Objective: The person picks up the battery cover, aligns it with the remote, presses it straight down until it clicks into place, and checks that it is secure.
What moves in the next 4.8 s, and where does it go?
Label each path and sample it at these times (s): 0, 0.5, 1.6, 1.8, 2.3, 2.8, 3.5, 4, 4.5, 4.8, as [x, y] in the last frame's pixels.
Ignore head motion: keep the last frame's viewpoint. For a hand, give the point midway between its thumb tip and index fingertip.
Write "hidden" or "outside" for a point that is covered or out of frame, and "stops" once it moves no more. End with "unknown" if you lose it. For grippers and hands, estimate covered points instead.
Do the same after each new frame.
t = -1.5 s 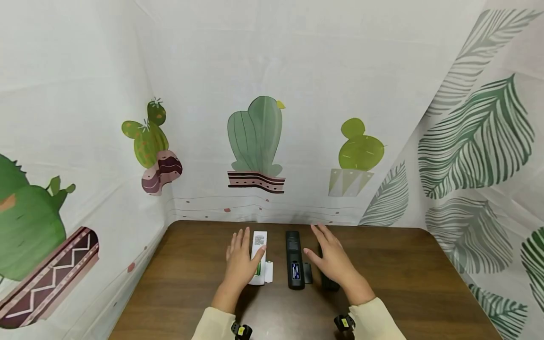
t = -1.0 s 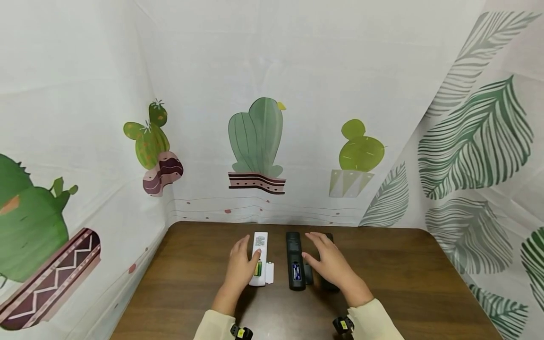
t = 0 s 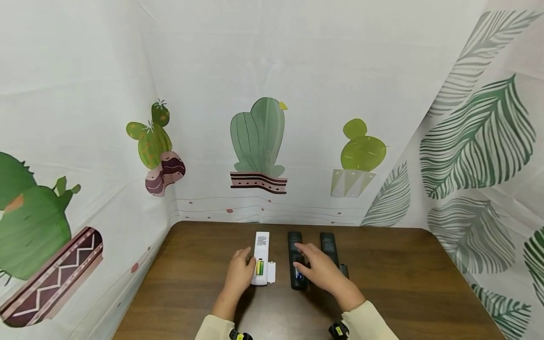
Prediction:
white battery cover: [271, 272] [271, 272] [271, 272] [271, 272] [271, 271] [271, 271] [271, 271] [272, 270] [273, 266] [276, 261]
left hand: [253, 254] [253, 258] [259, 263] [261, 265] [263, 268] [263, 269] [261, 270] [261, 268] [261, 265] [262, 262]
right hand: [297, 255] [289, 262] [275, 274] [275, 274] [274, 274] [274, 272] [273, 272] [274, 272] [275, 267] [278, 262]

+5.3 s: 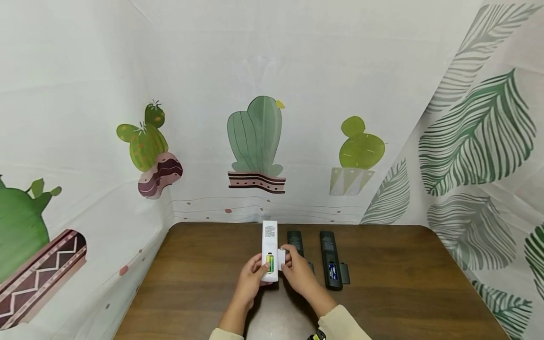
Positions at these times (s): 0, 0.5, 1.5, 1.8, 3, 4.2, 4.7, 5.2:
white remote control: [269, 250] [275, 249] [280, 248] stops
white battery cover: [281, 258] [288, 255] [290, 249] [287, 253] [280, 260] [282, 263] stops
left hand: [268, 259] [274, 260] [278, 263] stops
right hand: [283, 258] [290, 254] [293, 248] [289, 251] [283, 259] [286, 259] [287, 256] [292, 248]

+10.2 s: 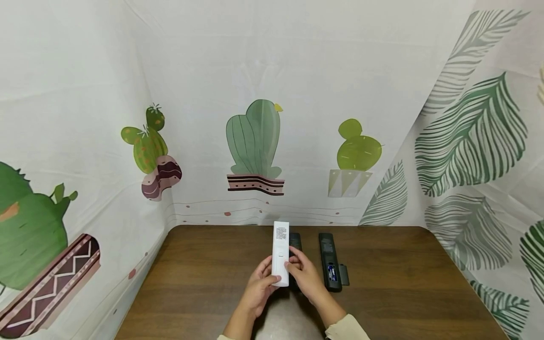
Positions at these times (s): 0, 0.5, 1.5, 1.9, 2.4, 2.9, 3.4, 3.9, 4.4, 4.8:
white remote control: [280, 253] [277, 255] [270, 258] [268, 259] [263, 259] stops
white battery cover: [280, 266] [277, 268] [270, 269] [268, 270] [263, 269] [260, 271] stops
left hand: [279, 267] [276, 269] [268, 270] [265, 272] [261, 272] [258, 273] stops
right hand: [290, 256] [286, 258] [279, 266] [275, 268] [270, 269] [266, 270] stops

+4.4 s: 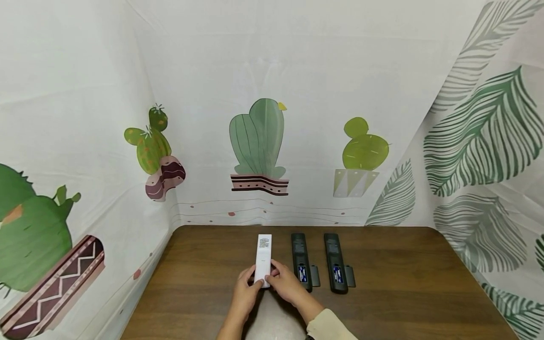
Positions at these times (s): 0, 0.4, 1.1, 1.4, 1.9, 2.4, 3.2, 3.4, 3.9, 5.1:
left hand: [261, 274] [261, 275] [261, 276] [260, 276] [260, 276] [260, 276] [255, 273] [256, 271] [259, 269] [272, 270]
right hand: [270, 270] [270, 271] [269, 272] [269, 272] [269, 272] [269, 272] [270, 274] [272, 271] [279, 262] [311, 257]

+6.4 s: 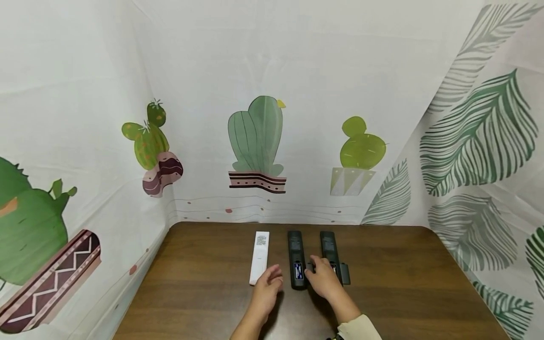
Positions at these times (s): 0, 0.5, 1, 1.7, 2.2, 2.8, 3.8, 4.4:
left hand: [282, 275] [286, 276] [289, 277] [292, 276] [292, 275] [296, 273] stops

